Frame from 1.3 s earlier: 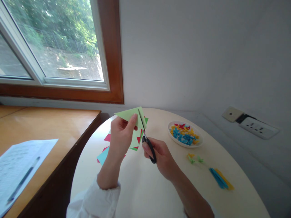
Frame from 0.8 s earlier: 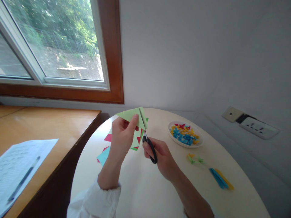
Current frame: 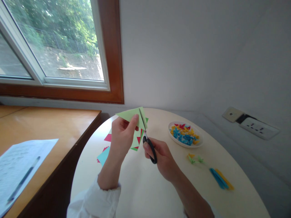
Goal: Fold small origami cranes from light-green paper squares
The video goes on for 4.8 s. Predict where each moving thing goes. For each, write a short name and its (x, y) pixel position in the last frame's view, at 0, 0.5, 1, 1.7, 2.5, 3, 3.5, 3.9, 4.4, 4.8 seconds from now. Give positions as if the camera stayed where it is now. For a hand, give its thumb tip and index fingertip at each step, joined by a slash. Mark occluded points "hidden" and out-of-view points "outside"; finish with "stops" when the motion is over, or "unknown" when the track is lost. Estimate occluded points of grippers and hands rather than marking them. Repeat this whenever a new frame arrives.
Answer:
black-handled scissors: (146, 138) (147, 138) (146, 138) (147, 138) (147, 137) (146, 137) (164, 139) (202, 178) (182, 183) (175, 184)
small light-green paper square: (132, 114) (132, 114) (132, 114) (133, 114) (133, 114) (133, 114) (132, 115) (157, 131) (166, 152) (161, 152)
thin light-green paper strip: hidden hidden hidden (145, 117) (144, 117) (145, 118) (159, 122) (192, 157) (174, 165) (166, 168)
left hand: (138, 114)/(138, 123) (138, 114)/(138, 123) (138, 114)/(138, 123) (140, 115)/(140, 124) (139, 115)/(139, 125) (139, 115)/(138, 125) (138, 114)/(136, 122) (160, 131)/(157, 133) (166, 148)/(166, 150) (161, 147)/(161, 150)
right hand: (141, 141)/(149, 154) (141, 141)/(149, 154) (141, 141)/(148, 154) (142, 140)/(149, 154) (142, 141)/(149, 154) (141, 141)/(148, 154) (158, 142)/(163, 156) (191, 175)/(199, 192) (177, 179)/(181, 193) (172, 179)/(175, 192)

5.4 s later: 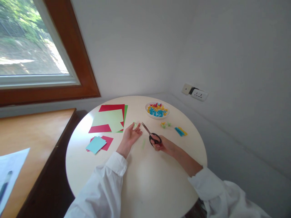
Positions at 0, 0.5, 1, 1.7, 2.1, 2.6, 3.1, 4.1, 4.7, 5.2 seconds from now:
black-handled scissors: (151, 134) (131, 115) stops
small light-green paper square: (135, 126) (123, 129) (122, 130) (122, 133) (123, 133) (122, 133) (122, 133) (122, 133) (123, 133) (127, 134)
thin light-green paper strip: (144, 144) (144, 144) (144, 144) (146, 143) (146, 143) (155, 136) (183, 129) (182, 129) stops
left hand: (136, 123)/(135, 124) (124, 127)/(123, 129) (117, 123)/(124, 126) (122, 130)/(124, 127) (122, 131)/(124, 128) (122, 131)/(123, 128) (122, 132)/(122, 129) (121, 132)/(123, 128) (121, 131)/(122, 129) (125, 132)/(128, 129)
right hand: (150, 134)/(152, 144) (134, 117)/(135, 116) (133, 116)/(134, 115) (146, 146)/(145, 139) (146, 145)/(145, 144) (153, 137)/(152, 137) (183, 126)/(182, 126) (182, 127)/(180, 125) (181, 128)/(175, 126) (172, 123)/(170, 124)

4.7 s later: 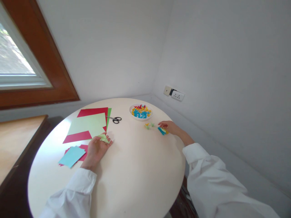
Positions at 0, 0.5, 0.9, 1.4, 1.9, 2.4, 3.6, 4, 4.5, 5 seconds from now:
small light-green paper square: (104, 139) (109, 139) (111, 141) (115, 140) (119, 141) (122, 142) (123, 142) (124, 143) (124, 140) (123, 140)
left hand: (103, 137)/(104, 135) (107, 138)/(110, 134) (111, 140)/(115, 133) (117, 140)/(118, 138) (119, 140)/(118, 136) (119, 142)/(122, 142) (121, 149)/(123, 145) (120, 149)/(122, 148) (118, 148)/(122, 146) (115, 151)/(122, 145)
right hand: (163, 128)/(158, 126) (155, 124)/(153, 125) (115, 139)/(116, 139) (119, 138)/(119, 141) (124, 138)/(125, 141) (126, 138)/(127, 138) (129, 145)/(125, 144) (130, 143)/(126, 143) (128, 143)/(127, 144) (126, 139)/(126, 141)

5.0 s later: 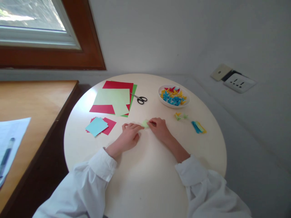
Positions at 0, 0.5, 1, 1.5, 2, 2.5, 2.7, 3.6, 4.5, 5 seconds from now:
left hand: (136, 134)/(144, 130) (140, 137)/(146, 130) (140, 140)/(145, 130) (140, 139)/(145, 130) (141, 139)/(146, 130) (142, 137)/(147, 129) (142, 137)/(147, 129) (143, 136)/(147, 128) (136, 138)/(141, 131) (135, 138)/(140, 131)
right hand: (148, 123)/(148, 126) (148, 123)/(148, 126) (147, 123)/(148, 127) (147, 124)/(148, 127) (147, 123)/(148, 127) (147, 123)/(148, 126) (147, 123)/(148, 126) (149, 123)/(149, 121) (149, 133)/(144, 129) (154, 127)/(153, 123)

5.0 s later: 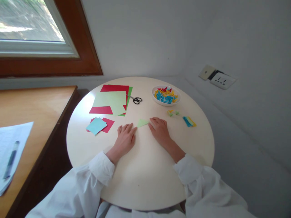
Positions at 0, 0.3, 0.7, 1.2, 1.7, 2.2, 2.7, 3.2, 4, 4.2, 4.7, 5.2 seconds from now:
small light-green paper square: (142, 122) (142, 123) (140, 125) (139, 129) (136, 128) (137, 126) (138, 128) (138, 127) (136, 125) stops
left hand: (133, 134)/(137, 128) (129, 131)/(133, 123) (131, 132)/(136, 123) (138, 130)/(140, 125) (131, 127)/(133, 123) (130, 130)/(135, 125) (133, 131)/(136, 129) (137, 128)/(135, 130) (133, 128)/(133, 128) (134, 127)/(133, 128) (136, 128)/(133, 128) (136, 128)/(132, 128)
right hand: (150, 124)/(149, 120) (142, 126)/(143, 120) (143, 126)/(142, 126) (144, 129)/(139, 133) (142, 130)/(138, 131) (143, 127)/(141, 127) (140, 130)/(140, 131) (139, 129)/(142, 126) (136, 129)/(139, 125) (137, 127)/(141, 125) stops

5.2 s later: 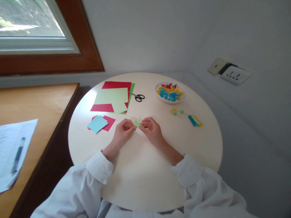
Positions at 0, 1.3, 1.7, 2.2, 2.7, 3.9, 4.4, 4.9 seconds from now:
small light-green paper square: (137, 124) (138, 129) (136, 129) (137, 127) (139, 129) (141, 126) (142, 124) (142, 127)
left hand: (137, 127)/(132, 127) (139, 128)/(136, 130) (137, 126)/(135, 128) (138, 128)/(135, 132) (141, 131)/(140, 133) (142, 130)/(141, 126) (140, 126)/(139, 125) (141, 128)/(141, 128)
right hand: (138, 127)/(143, 123) (140, 126)/(141, 122) (139, 126)/(140, 128) (140, 126)/(141, 129) (139, 127)/(140, 129) (143, 124)/(145, 128) (141, 128)/(140, 123) (142, 129)/(142, 126)

